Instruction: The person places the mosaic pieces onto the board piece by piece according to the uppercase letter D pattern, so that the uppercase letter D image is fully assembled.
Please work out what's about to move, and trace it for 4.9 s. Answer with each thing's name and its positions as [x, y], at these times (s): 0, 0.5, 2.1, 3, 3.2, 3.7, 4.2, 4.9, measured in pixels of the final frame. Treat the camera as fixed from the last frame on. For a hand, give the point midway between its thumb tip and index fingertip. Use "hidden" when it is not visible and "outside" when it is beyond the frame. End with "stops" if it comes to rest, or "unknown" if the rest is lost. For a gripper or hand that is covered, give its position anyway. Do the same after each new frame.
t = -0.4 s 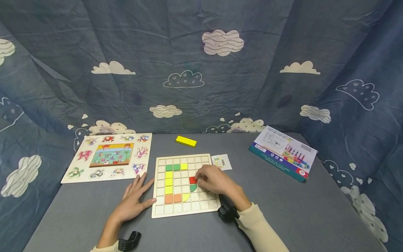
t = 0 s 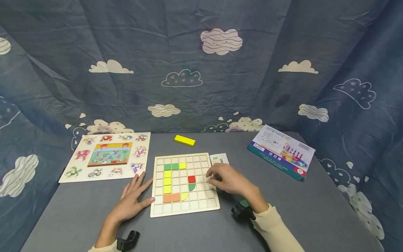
green quarter-circle mosaic piece: [244, 203] hidden [244, 203] [241, 201] [240, 199] [232, 192] [215, 183] [193, 171]
right hand: [213, 179] [229, 191] [249, 204] [246, 201] [246, 197] [239, 188] [223, 179] [202, 169]

